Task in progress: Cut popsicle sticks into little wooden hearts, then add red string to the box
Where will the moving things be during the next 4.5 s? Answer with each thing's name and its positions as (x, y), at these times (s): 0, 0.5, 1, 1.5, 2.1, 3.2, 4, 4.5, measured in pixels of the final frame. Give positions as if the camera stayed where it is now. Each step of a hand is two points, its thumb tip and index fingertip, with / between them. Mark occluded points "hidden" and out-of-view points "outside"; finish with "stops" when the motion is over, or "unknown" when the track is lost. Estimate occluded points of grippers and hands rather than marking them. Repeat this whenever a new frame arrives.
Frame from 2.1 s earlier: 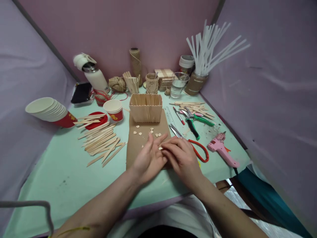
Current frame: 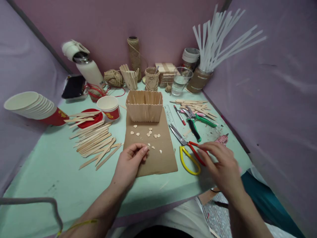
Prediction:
small wooden half-heart piece: (149, 147) (151, 150) (151, 150) (151, 151) (152, 152) (152, 152) (146, 148) (133, 141)
small wooden half-heart piece: (160, 151) (160, 151) (160, 151) (154, 151) (155, 151) (154, 151) (160, 145) (161, 151)
left hand: (149, 147)/(148, 150) (153, 149)/(151, 152) (152, 148)/(151, 152) (152, 149)/(152, 153) (153, 151)/(153, 154) (153, 151)/(153, 154) (148, 148)/(147, 151) (133, 140)/(133, 141)
right hand: (200, 150)/(197, 149) (171, 138)/(171, 143) (164, 144)/(168, 143) (153, 148)/(158, 145) (154, 150)/(157, 148) (156, 153)/(155, 149) (163, 150)/(162, 145) (179, 143)/(177, 142)

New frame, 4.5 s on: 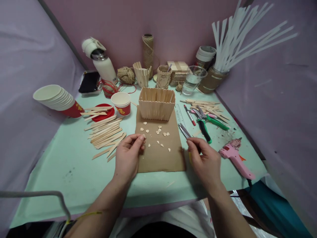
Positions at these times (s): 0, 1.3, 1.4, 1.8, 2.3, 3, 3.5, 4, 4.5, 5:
pink hot glue gun: (232, 153) (265, 149) (253, 150) (205, 158) (192, 160) (188, 159) (187, 159) (186, 160) (187, 160) (207, 159)
small wooden half-heart piece: (144, 136) (148, 138) (149, 139) (154, 142) stops
left hand: (145, 136)/(144, 137) (149, 137)/(148, 139) (150, 138)/(149, 139) (154, 141)/(153, 144) (157, 143)/(156, 146) (154, 143)/(154, 145) stops
right hand: (190, 143)/(187, 141) (260, 156)/(253, 149) unknown

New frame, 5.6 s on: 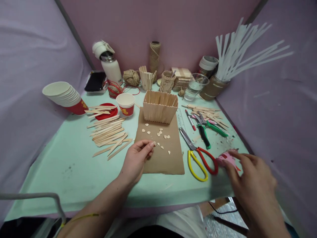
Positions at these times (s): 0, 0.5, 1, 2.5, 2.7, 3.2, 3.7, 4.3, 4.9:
small wooden half-heart piece: (169, 152) (167, 154) (159, 146) stops
right hand: (220, 158)/(223, 153) (172, 152)/(170, 156) (160, 145)/(161, 147) (157, 144)/(159, 146) (157, 144)/(159, 147) (159, 144)/(159, 148) (160, 144)/(161, 150) stops

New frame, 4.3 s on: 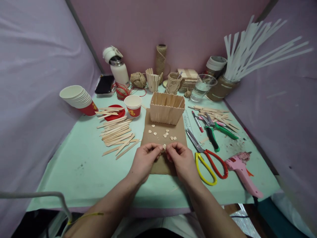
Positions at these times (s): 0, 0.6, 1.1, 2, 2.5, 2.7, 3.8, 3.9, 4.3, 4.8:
left hand: (164, 146)/(164, 150) (164, 147)/(163, 151) (164, 145)/(164, 151) (164, 146)/(163, 150) (164, 145)/(164, 149) (164, 146)/(164, 149) (163, 147)/(164, 150) (164, 146)/(165, 150) (163, 146)/(158, 139) (163, 146)/(157, 137)

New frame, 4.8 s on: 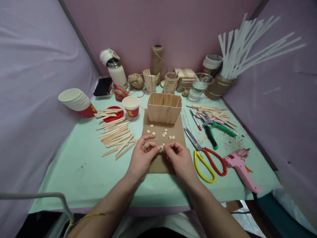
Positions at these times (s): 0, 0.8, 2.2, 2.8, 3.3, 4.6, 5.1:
small wooden half-heart piece: (161, 147) (160, 146) (150, 121) (158, 130) (160, 132) stops
small wooden half-heart piece: (163, 147) (161, 146) (152, 121) (159, 130) (161, 132) stops
left hand: (161, 146)/(155, 137) (159, 144)/(152, 135) (151, 122)/(143, 115) (158, 129)/(153, 124) (160, 131)/(156, 127) stops
right hand: (163, 145)/(166, 151) (170, 145)/(167, 146) (183, 138)/(183, 136) (198, 129)/(195, 125) (212, 136)/(208, 134) (224, 143)/(221, 143) (208, 162)/(208, 158)

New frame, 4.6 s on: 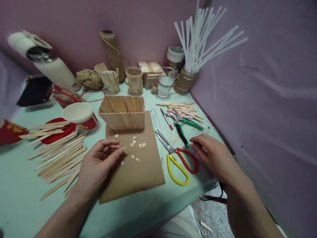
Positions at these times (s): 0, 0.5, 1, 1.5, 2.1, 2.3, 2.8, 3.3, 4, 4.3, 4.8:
small wooden half-heart piece: (123, 148) (123, 149) (123, 149) (120, 147) (121, 147) (121, 147) (120, 149) (116, 152) (131, 167) stops
small wooden half-heart piece: (125, 147) (125, 148) (124, 149) (122, 147) (123, 147) (122, 147) (121, 148) (117, 151) (132, 166) stops
left hand: (124, 148)/(119, 143) (123, 149)/(119, 144) (122, 149)/(117, 143) (121, 147)/(115, 142) (120, 148)/(115, 141) (121, 149)/(115, 142) (120, 150)/(114, 143) (116, 153)/(111, 147) (131, 166)/(127, 157) (130, 166)/(126, 155) (130, 165)/(126, 154)
right hand: (192, 145)/(189, 145) (181, 166)/(180, 162) (178, 164)/(178, 162) (152, 185)/(154, 170) (154, 210)/(148, 210) (157, 218)/(150, 218) (174, 176)/(171, 173) (167, 167)/(166, 170) (133, 155)/(139, 159) (126, 158)/(132, 161) (127, 158)/(131, 160)

